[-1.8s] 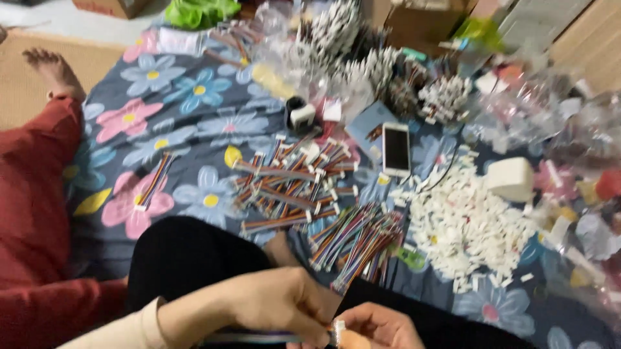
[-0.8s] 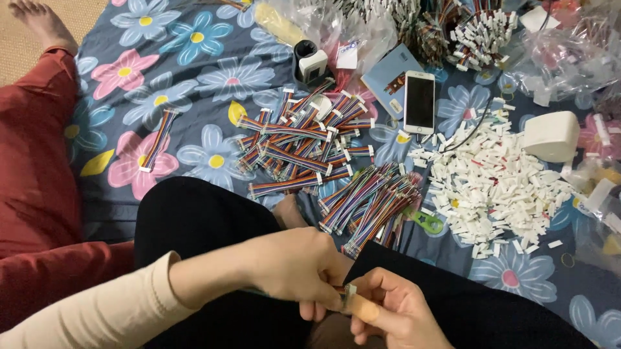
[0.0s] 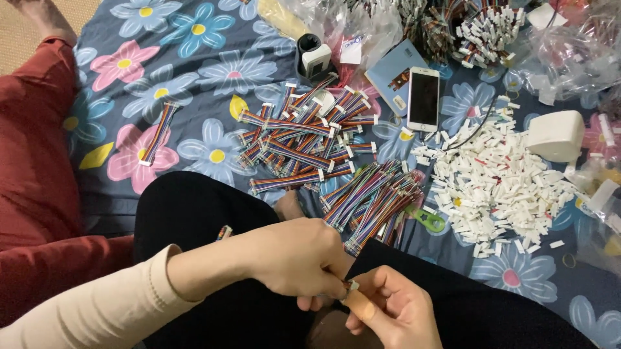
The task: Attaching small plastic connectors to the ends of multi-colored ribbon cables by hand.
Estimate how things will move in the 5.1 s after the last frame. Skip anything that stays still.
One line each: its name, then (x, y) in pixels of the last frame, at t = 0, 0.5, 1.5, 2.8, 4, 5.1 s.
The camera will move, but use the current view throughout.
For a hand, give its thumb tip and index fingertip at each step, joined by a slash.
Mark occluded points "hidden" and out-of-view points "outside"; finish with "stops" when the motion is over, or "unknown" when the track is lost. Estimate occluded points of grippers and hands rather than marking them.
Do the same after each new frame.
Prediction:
multi-colored ribbon cable: (286, 264) (310, 289) (295, 260) (297, 264) (303, 155) (303, 155)
left hand: (338, 297)/(313, 305) (343, 284)/(326, 294) (344, 276)/(332, 284) (340, 282)/(329, 287) (309, 192)/(309, 190) (373, 223)/(367, 238)
right hand: (354, 299)/(352, 292) (360, 299)/(352, 292) (366, 288)/(359, 280) (367, 284)/(356, 269) (467, 196)/(480, 186) (413, 234)/(396, 231)

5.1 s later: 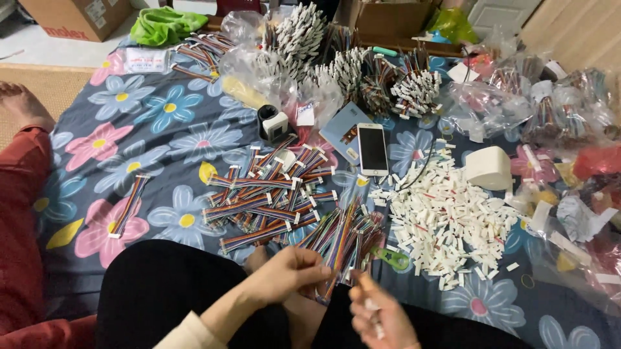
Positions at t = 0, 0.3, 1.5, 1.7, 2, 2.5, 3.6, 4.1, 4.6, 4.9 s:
multi-colored ribbon cable: (340, 247) (341, 253) (307, 262) (311, 264) (291, 280) (285, 325) (276, 323) stops
handful of white plastic connectors: (375, 318) (356, 331) hidden hidden hidden hidden hidden (330, 287) (330, 308) (330, 322)
left hand: (327, 271)/(324, 287) (321, 295)/(318, 306) (314, 286)/(325, 290) (315, 292)/(325, 298) (270, 239)/(287, 241) (303, 297)/(308, 304) (296, 300)/(297, 307) (292, 297)/(294, 305) (290, 299)/(293, 308) (290, 300)/(291, 310)
right hand: (372, 278)/(357, 277) (347, 298)/(333, 296) (320, 311)/(314, 319) (320, 314)/(317, 324) (307, 332)/(303, 332) (324, 275)/(309, 277) (313, 280)/(306, 286) (316, 283)/(304, 284) (315, 285)/(303, 288) (312, 282)/(305, 295)

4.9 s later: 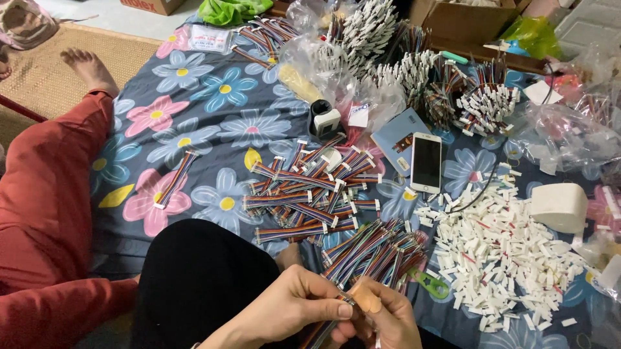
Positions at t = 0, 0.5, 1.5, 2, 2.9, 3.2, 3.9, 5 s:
multi-colored ribbon cable: (322, 332) (315, 332) (313, 331) (314, 333) (307, 326) (300, 310) (284, 324) (272, 323)
handful of white plastic connectors: (378, 339) (375, 337) (370, 334) (368, 330) (364, 324) (363, 319) (361, 338) (355, 318)
small white plastic connector: hidden hidden hidden hidden hidden hidden (337, 300) (332, 320)
left hand: (348, 311)/(347, 322) (345, 312)/(347, 318) (345, 307)/(347, 314) (347, 310)/(345, 320) (343, 302)/(346, 316) (334, 285)/(343, 294) (330, 310)/(331, 325) (323, 331)/(319, 340)
right hand: (363, 293)/(353, 304) (359, 299)/(350, 299) (361, 294)/(352, 282) (355, 291)/(344, 297) (356, 289)/(342, 288) (373, 276)/(339, 274) (342, 308)/(329, 290) (338, 317)/(325, 309)

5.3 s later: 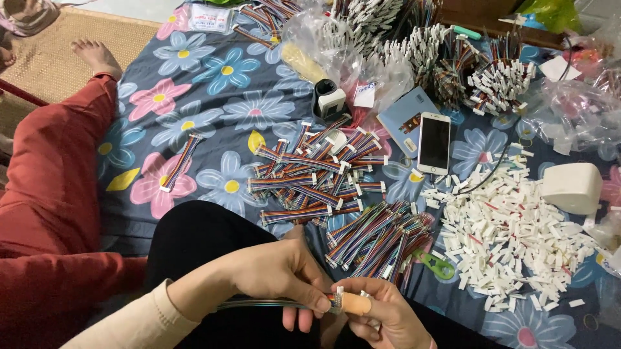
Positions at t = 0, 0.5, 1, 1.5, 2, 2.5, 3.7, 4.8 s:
multi-colored ribbon cable: (272, 303) (275, 300) (272, 301) (270, 299) (270, 301) (271, 295) (261, 278) (268, 277)
handful of white plastic connectors: (370, 310) (371, 313) (368, 309) (365, 306) (364, 305) (361, 302) (353, 295) (355, 293)
small white plastic connector: (338, 300) (340, 300) (336, 297) (335, 295) (334, 300) (331, 295) (326, 288) (328, 284)
left hand: (323, 307)/(319, 316) (323, 302)/(314, 312) (321, 304)/(310, 312) (318, 300)/(312, 309) (315, 305)/(315, 312) (315, 303)/(308, 310) (310, 288)/(300, 303) (312, 284)/(301, 298)
right hand: (351, 301)/(336, 289) (354, 302)/(338, 290) (353, 296)/(337, 286) (349, 296)/(335, 286) (345, 301)/(333, 292) (341, 294)/(331, 287) (336, 298)/(324, 282) (339, 293)/(327, 280)

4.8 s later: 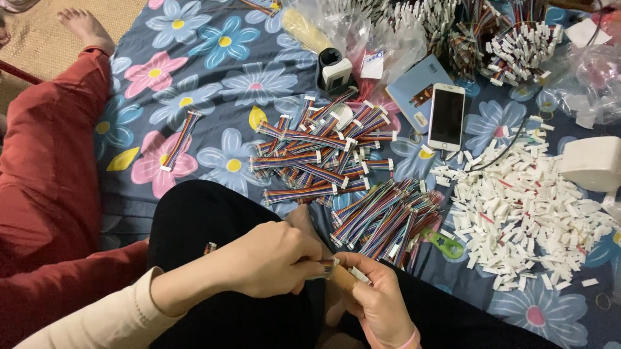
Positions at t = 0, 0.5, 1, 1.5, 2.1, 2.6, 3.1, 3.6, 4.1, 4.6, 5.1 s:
multi-colored ribbon cable: (270, 260) (269, 256) (267, 257) (262, 256) (271, 257) (271, 259) (270, 256) (275, 254) (294, 239) (312, 162) (312, 162)
handful of white plastic connectors: (360, 276) (360, 276) (357, 275) (356, 281) (362, 277) (363, 275) (363, 274) (365, 273) (383, 270) (494, 281) (434, 274)
small white plastic connector: (333, 267) (332, 266) (331, 263) (327, 270) (333, 272) (335, 267) (335, 270) (337, 264) (350, 249) (335, 142) (335, 142)
left hand: (315, 269)/(303, 283) (318, 274)/(314, 280) (316, 267)/(311, 268) (313, 270)/(307, 282) (317, 273)/(315, 274) (324, 266)/(313, 271) (323, 263)/(314, 264) (321, 269)/(312, 271) (334, 241)/(329, 244) (411, 248)/(394, 240) (392, 190)/(389, 197)
right hand: (344, 276)/(332, 262) (342, 276)/(331, 259) (346, 282)/(331, 255) (335, 283)/(326, 267) (346, 280)/(334, 268) (350, 283)/(336, 262) (349, 280)/(337, 262) (351, 279)/(340, 256) (371, 258)/(365, 243) (503, 245)/(488, 227) (432, 241)/(416, 240)

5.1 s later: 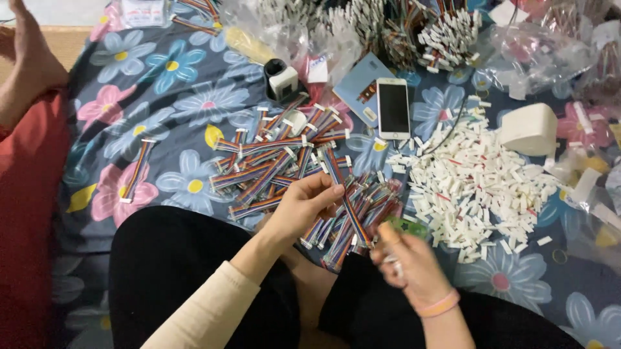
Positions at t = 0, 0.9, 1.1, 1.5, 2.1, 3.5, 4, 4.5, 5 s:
multi-colored ribbon cable: (345, 199) (318, 207) (326, 213) (296, 223) (278, 275) (300, 287) (276, 283) (280, 293) (274, 294)
handful of white plastic connectors: (394, 265) (366, 267) (366, 267) (350, 274) (362, 283) (362, 282) (349, 278) (347, 284) (338, 294)
left hand: (339, 191)/(338, 198) (333, 237)/(341, 247) (335, 246)/(346, 248) (274, 187)/(290, 193) (295, 232)/(304, 245) (328, 261)/(334, 264) (310, 260)/(319, 268) (311, 273)/(315, 284) (308, 274)/(313, 285)
right hand: (387, 233)/(374, 234) (341, 263)/(341, 266) (342, 264)/(337, 263) (326, 271)/(325, 273) (343, 260)/(333, 269) (356, 243)/(341, 238) (347, 249)/(331, 241) (337, 254)/(318, 238) (327, 267)/(306, 263)

